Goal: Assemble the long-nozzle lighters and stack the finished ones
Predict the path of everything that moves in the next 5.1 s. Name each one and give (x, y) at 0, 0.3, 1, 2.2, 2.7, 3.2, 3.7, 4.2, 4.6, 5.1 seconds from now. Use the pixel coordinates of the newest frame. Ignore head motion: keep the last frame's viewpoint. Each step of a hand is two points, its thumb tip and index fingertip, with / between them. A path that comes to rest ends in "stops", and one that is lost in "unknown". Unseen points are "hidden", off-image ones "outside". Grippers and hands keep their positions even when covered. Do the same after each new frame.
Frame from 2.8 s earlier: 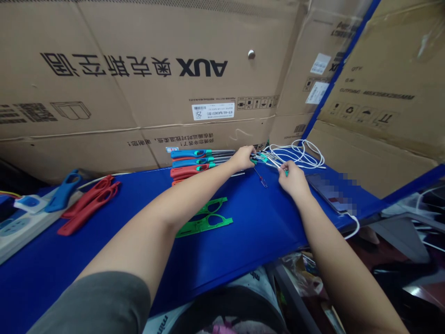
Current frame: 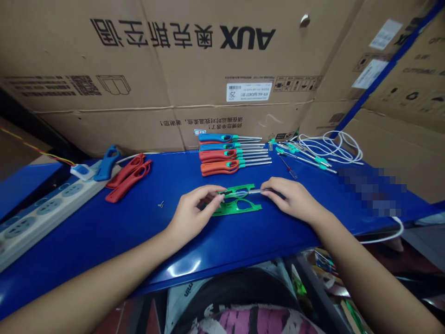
metal lighter nozzle with teal collar: (263, 192) (265, 203) (266, 204) (263, 207) (262, 207) (264, 206) (265, 208) (269, 206) (265, 206) (272, 202)
left hand: (223, 198)/(226, 193) (225, 201)/(228, 198) (227, 207)/(231, 206) (227, 206)/(232, 205) (224, 213)/(225, 209) (228, 217)/(234, 203) (227, 221)/(235, 211) (228, 221)/(237, 212) (228, 221)/(236, 217) (226, 225)/(234, 220)
right hand: (264, 194)/(260, 193) (270, 205)/(265, 205) (270, 204)/(264, 204) (269, 206)/(264, 208) (269, 207)/(262, 207) (265, 211)/(258, 203) (263, 214)/(258, 212) (248, 217)/(243, 218) (257, 202)/(257, 204) (250, 216)/(247, 214)

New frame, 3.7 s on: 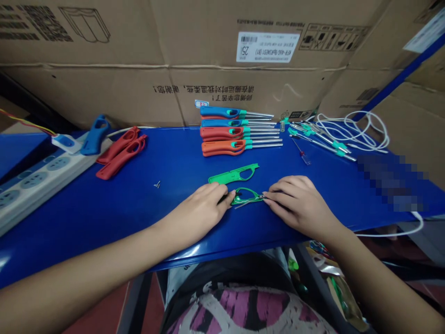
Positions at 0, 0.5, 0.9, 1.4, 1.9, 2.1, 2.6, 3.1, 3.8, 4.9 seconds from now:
metal lighter nozzle with teal collar: (271, 195) (277, 194) (272, 193) (281, 189) (279, 188) stops
left hand: (228, 207)/(237, 196) (229, 207)/(239, 198) (230, 207)/(238, 202) (227, 210)/(235, 205) (226, 210)/(235, 205) (226, 208)/(237, 203) (228, 208)/(239, 203) stops
right hand: (268, 202)/(263, 199) (252, 204)/(245, 204) (263, 189)/(263, 190) (254, 202)/(251, 201) (253, 199)/(248, 200) (254, 201)/(248, 202) (254, 201)/(249, 202) (254, 203)/(249, 201) (252, 206)/(248, 199) (252, 206)/(246, 200)

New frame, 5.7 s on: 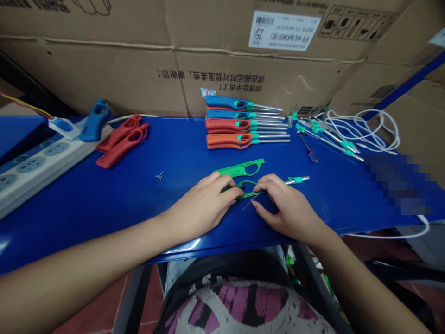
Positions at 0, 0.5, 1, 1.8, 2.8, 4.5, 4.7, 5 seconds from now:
small teal plastic trigger: hidden hidden hidden hidden hidden hidden (319, 123) (296, 119)
right hand: (255, 201)/(254, 191) (254, 201)/(253, 192) (256, 201)/(255, 193) (259, 200)/(254, 196) (257, 203)/(248, 198) (317, 133)/(313, 129) (317, 131)/(315, 128) (299, 122)/(296, 115)

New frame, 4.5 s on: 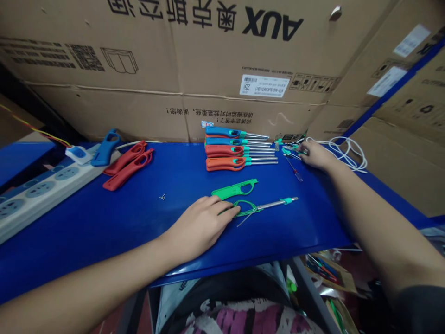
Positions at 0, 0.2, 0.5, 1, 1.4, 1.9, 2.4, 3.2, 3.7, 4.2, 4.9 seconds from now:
small teal plastic trigger: hidden (301, 147) (281, 145) (274, 182) (275, 174) (271, 182) (272, 182) (274, 177) (273, 180) (269, 182) (242, 209)
right hand: (300, 155)/(297, 152) (300, 154)/(298, 151) (284, 148)/(281, 142) (271, 171)/(266, 181) (273, 178)/(268, 172) (271, 184)/(274, 189) (268, 182)/(278, 189) (271, 179)/(274, 178) (275, 183)/(277, 180) (276, 185)/(274, 188) (254, 209)/(251, 212)

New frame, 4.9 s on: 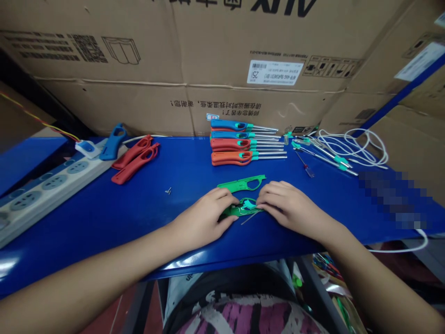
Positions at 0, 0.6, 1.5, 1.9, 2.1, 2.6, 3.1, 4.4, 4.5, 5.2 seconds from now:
metal lighter nozzle with teal collar: (284, 203) (285, 204) (286, 204) (286, 204) (286, 204) (286, 203) (288, 203) (293, 204) stops
small translucent lighter fuel cartridge: hidden hidden hidden hidden hidden hidden hidden (302, 139) (295, 140) (226, 192)
left hand: (237, 216)/(242, 207) (237, 217)/(242, 208) (237, 217)/(242, 204) (236, 216)/(236, 208) (235, 217)/(235, 209) (236, 222)/(246, 212) (237, 221)/(246, 215) (236, 214)/(246, 204) (236, 214)/(247, 203) (239, 193)/(240, 191)
right hand: (260, 206)/(257, 209) (260, 207)/(255, 210) (260, 210)/(254, 214) (264, 215)/(260, 212) (267, 219)/(261, 215) (264, 220)/(258, 214) (264, 220)/(259, 216) (300, 141)/(301, 141) (294, 141)/(295, 140) (247, 218)/(242, 213)

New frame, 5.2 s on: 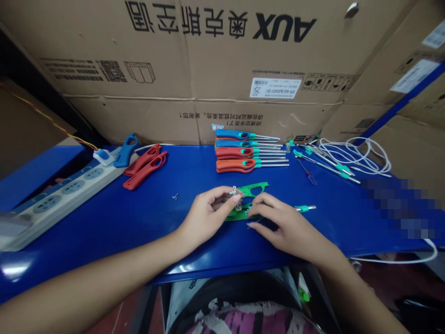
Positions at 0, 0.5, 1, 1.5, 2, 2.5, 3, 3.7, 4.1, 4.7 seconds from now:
metal lighter nozzle with teal collar: (295, 210) (295, 210) (295, 210) (295, 210) (295, 210) (295, 210) (295, 210) (295, 210) (295, 210) (282, 213)
small translucent lighter fuel cartridge: (230, 198) (237, 207) (238, 212) (238, 213) (238, 213) (238, 213) (239, 214) (239, 215) (237, 212) (235, 214)
left hand: (243, 199)/(243, 198) (248, 213)/(245, 210) (248, 217)/(247, 212) (249, 219)/(249, 213) (249, 219)/(249, 213) (250, 219)/(249, 212) (251, 219)/(250, 215) (251, 218)/(249, 217) (250, 221)/(248, 209) (244, 222)/(241, 214)
right hand: (251, 224)/(246, 218) (257, 207)/(257, 210) (258, 211)/(252, 212) (259, 212)/(252, 214) (258, 212)/(253, 215) (257, 211)/(254, 215) (257, 210)/(253, 216) (257, 211)/(252, 217) (267, 201)/(261, 200) (282, 214)/(274, 205)

